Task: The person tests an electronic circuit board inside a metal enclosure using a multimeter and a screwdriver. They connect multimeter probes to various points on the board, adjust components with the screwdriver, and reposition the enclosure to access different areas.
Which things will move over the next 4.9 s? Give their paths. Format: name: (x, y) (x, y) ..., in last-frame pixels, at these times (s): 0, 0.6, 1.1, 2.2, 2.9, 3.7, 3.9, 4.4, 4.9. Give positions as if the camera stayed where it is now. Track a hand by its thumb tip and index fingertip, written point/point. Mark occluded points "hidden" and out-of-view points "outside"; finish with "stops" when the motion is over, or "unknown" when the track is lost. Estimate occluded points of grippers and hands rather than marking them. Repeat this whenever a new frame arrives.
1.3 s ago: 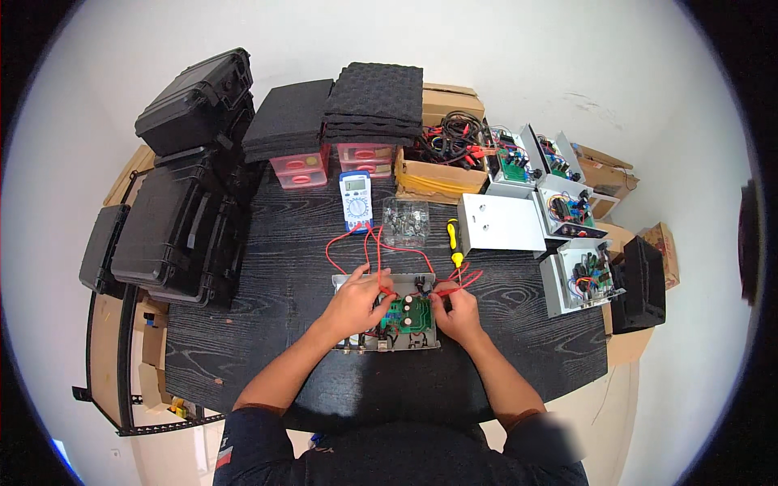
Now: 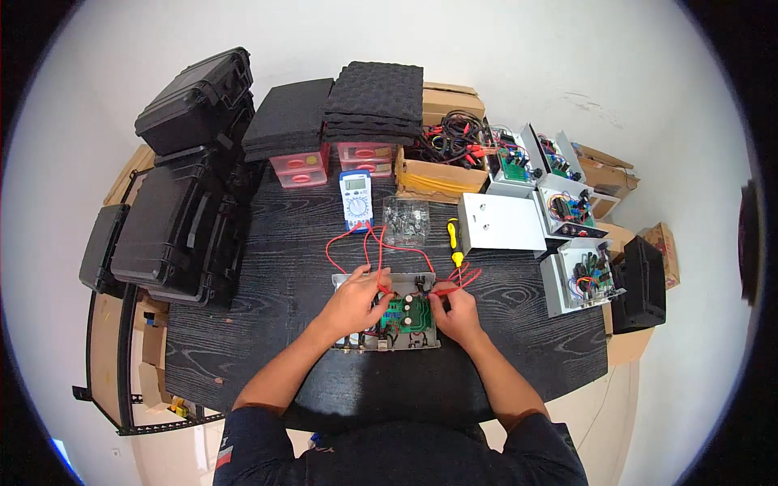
red multimeter test probe: (384, 289) (381, 288) (380, 288) (379, 286) (380, 286) (349, 190) (355, 201) (358, 202) (343, 229)
left hand: (390, 298)/(389, 287) (387, 296)/(387, 290) (384, 295)/(385, 288) (385, 297)/(384, 287) (386, 294)/(386, 289) (358, 203)/(345, 194) (364, 209)/(349, 200) (361, 211)/(354, 199) (340, 212)/(350, 208)

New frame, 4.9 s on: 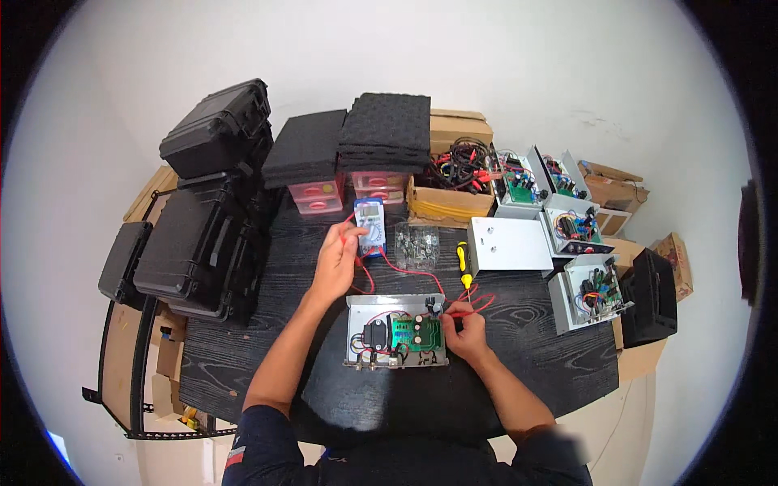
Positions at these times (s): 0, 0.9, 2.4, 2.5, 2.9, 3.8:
red multimeter test probe: (356, 253) (372, 321) (370, 321) (370, 320) (372, 318) (375, 315)
red multimeter test probe: (457, 315) (421, 335) stops
left hand: (353, 236)/(363, 233) (384, 326)/(381, 318) (386, 326)/(381, 322) (385, 325)/(381, 322) (385, 323)/(381, 318) (387, 322)/(384, 311)
right hand: (442, 315)/(447, 311) (417, 339)/(417, 329) stops

